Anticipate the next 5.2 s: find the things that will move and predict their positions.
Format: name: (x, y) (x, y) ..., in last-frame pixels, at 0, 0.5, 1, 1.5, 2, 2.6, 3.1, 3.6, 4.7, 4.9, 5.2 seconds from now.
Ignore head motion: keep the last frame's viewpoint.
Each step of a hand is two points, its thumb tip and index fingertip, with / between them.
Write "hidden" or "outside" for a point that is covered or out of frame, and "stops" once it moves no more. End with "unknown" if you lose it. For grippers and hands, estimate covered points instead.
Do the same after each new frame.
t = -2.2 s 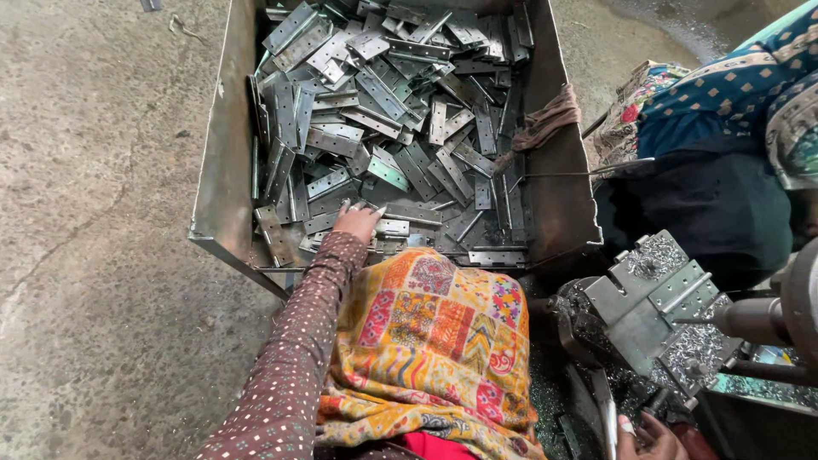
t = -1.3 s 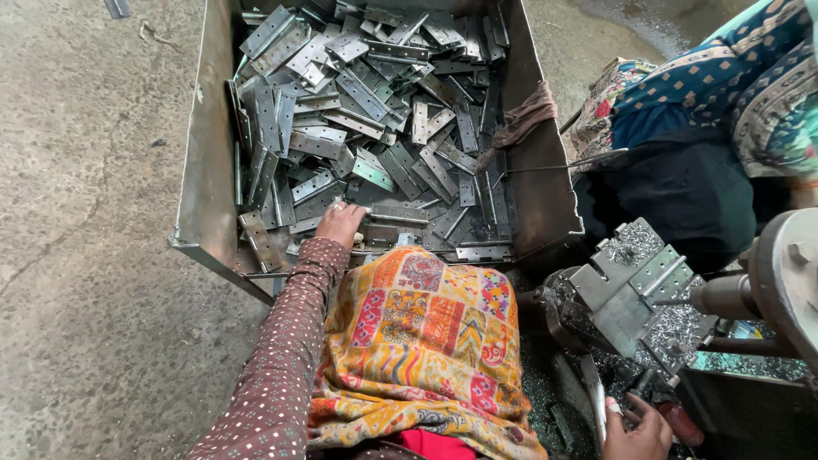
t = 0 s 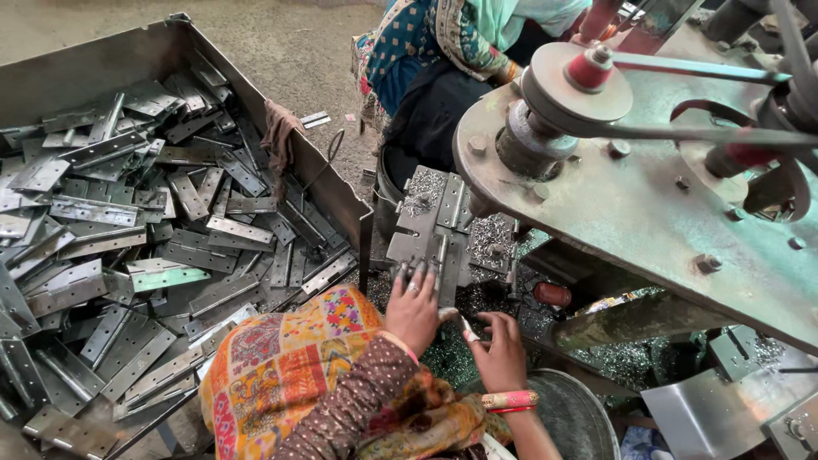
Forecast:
steel hinge: (438, 262) (450, 247) (454, 238) (457, 233) (459, 214) (458, 204) (454, 257) (439, 258) (454, 241) (457, 233) (462, 230)
metal drill press lever: (465, 328) (463, 328) (459, 342) (458, 352) (458, 346) (457, 348) (474, 340) (474, 340) (459, 344) (468, 326) (465, 352)
left hand: (457, 310)/(437, 271) (454, 276)/(442, 266) (452, 273)/(441, 261) (449, 272)/(445, 257) (460, 255)/(451, 240) (452, 236)/(449, 237) (449, 302)/(447, 288) (475, 258)/(471, 252) (445, 276)/(443, 259) (449, 270)/(447, 253) (448, 271)/(447, 254)
right hand: (469, 333)/(481, 315) (469, 335)/(482, 315) (450, 371)/(470, 352) (451, 371)/(470, 366) (453, 363)/(472, 360) (449, 368)/(469, 361) (482, 324)/(507, 305) (511, 328)/(536, 313) (450, 369)/(475, 350) (456, 358)/(480, 345) (453, 370)/(471, 363)

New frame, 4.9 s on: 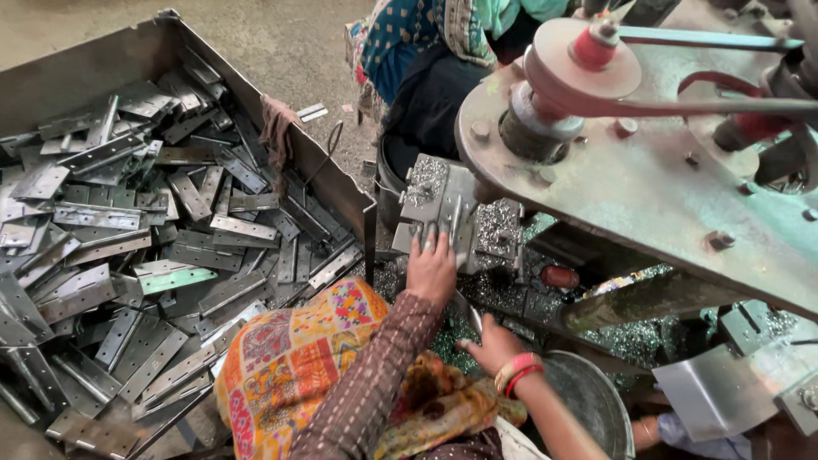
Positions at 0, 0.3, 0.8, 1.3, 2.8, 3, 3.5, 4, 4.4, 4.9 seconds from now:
steel hinge: (454, 224) (459, 220) (459, 202) (455, 188) (452, 192) (452, 192) (452, 192) (452, 192) (452, 192) hidden
steel hinge: (151, 364) (151, 364) (151, 364) (151, 364) (126, 349) (262, 259) (433, 258) (451, 237) (451, 224) (450, 229)
metal drill press lever: (470, 316) (469, 342) (467, 337) (469, 323) (466, 324) (461, 318) (466, 324) (462, 346) (473, 316) (464, 340)
left hand: (448, 261)/(446, 245) (447, 263)/(445, 245) (460, 248)/(452, 240) (454, 235)/(452, 232) (158, 338)/(142, 314) (269, 274)/(254, 236) (455, 284)/(434, 258) (458, 261)/(445, 247) (455, 265)/(447, 248) (453, 268)/(444, 254)
right hand: (460, 349)/(483, 334) (458, 361)/(476, 352) (460, 357)/(480, 347) (463, 353)/(485, 337) (480, 330)/(491, 311) (472, 325)/(485, 307) (466, 331)/(479, 311) (462, 362)/(477, 339) (465, 345)/(486, 327) (458, 365)/(481, 346)

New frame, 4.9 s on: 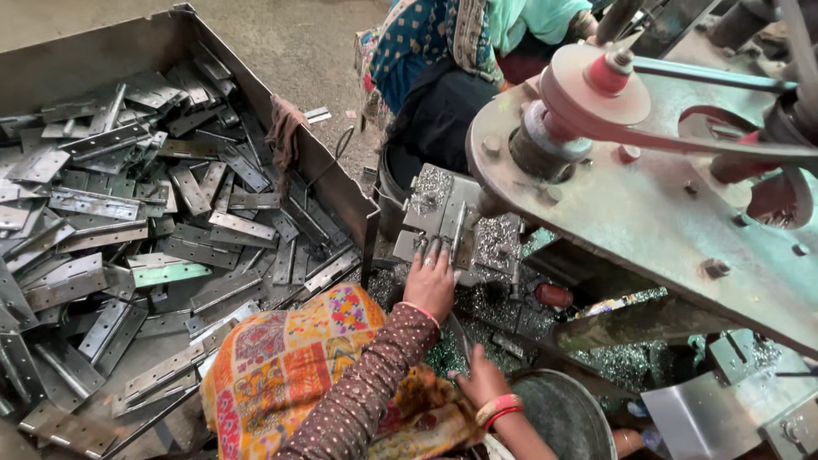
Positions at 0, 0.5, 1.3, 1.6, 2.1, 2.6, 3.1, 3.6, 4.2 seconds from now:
steel hinge: (458, 230) (462, 206) (461, 214) (465, 279) (429, 248) (460, 243) (459, 240) (460, 235) (462, 219)
metal drill press lever: (461, 342) (459, 337) (468, 322) (485, 341) (485, 341) (479, 335) (468, 334) (463, 343) (464, 340)
left hand: (456, 270)/(447, 256) (454, 257)/(452, 246) (455, 263)/(452, 259) (459, 309)/(459, 298) (453, 258)/(455, 238) (465, 268)/(454, 252) (462, 260)/(450, 249) (453, 269)/(449, 255) (452, 261)/(447, 248)
right hand: (454, 367)/(478, 350) (449, 367)/(468, 357) (475, 330)/(499, 308) (506, 319)/(530, 302) (505, 318)/(525, 301) (490, 320)/(503, 308) (456, 363)/(480, 339) (453, 369)/(474, 362) (453, 367)/(470, 362)

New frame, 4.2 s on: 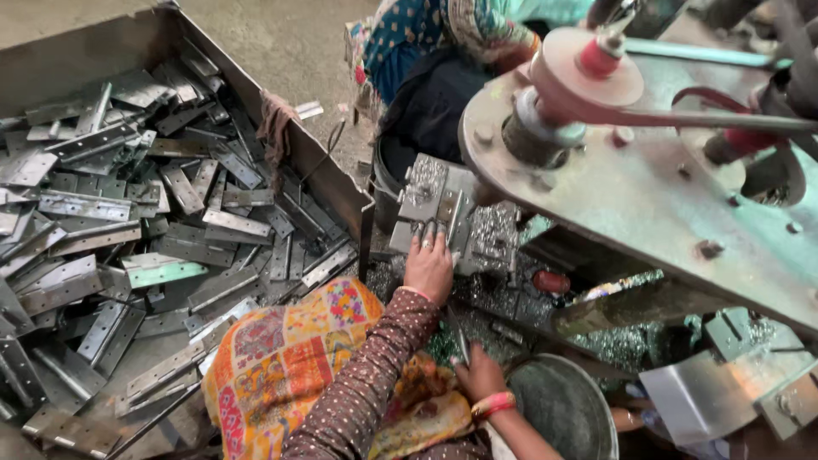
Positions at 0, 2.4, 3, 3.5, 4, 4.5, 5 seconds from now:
steel hinge: (455, 218) (458, 197) stops
steel hinge: (110, 336) (75, 364) (400, 242) (450, 260) (454, 238) (453, 239) (453, 223)
metal drill press lever: (460, 340) (469, 331) (469, 331) (469, 326) (463, 342) (460, 349) (469, 318)
left hand: (446, 261)/(441, 248) (143, 352)/(141, 349) (401, 263)/(400, 239) (462, 290)/(440, 273) (456, 274)/(442, 256) (446, 274)/(445, 258) (460, 255)/(447, 243)

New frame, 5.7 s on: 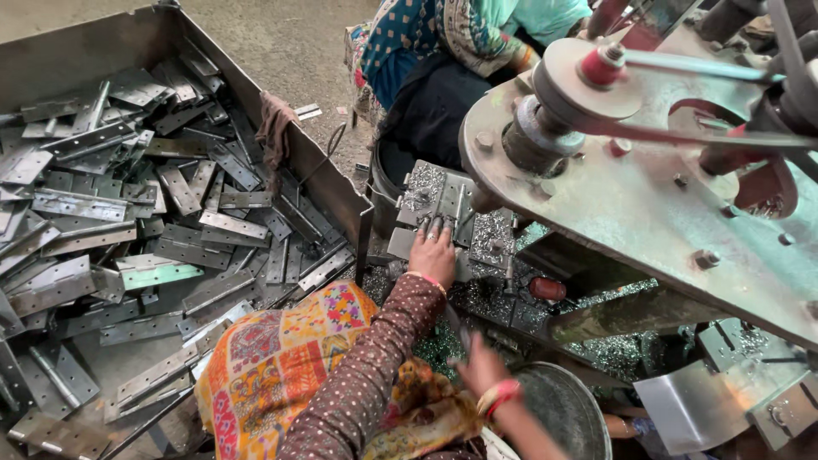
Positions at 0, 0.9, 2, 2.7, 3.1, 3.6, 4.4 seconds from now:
steel hinge: (456, 208) (459, 209) (437, 237) (454, 233) (459, 221) (465, 213) (462, 200)
metal drill press lever: (460, 333) (462, 343) (481, 336) (460, 342) (467, 328) (473, 317) (462, 346)
left hand: (453, 253)/(451, 242) (454, 250)/(449, 247) (449, 263)/(425, 241) (450, 268)/(446, 252) (456, 255)/(451, 240) (454, 264)/(453, 250) (456, 245)/(453, 240)
right hand: (455, 356)/(476, 347) (453, 362)/(477, 352) (508, 319)/(526, 304) (448, 372)/(470, 347) (459, 356)/(480, 342) (459, 351)/(483, 337) (456, 367)/(476, 359)

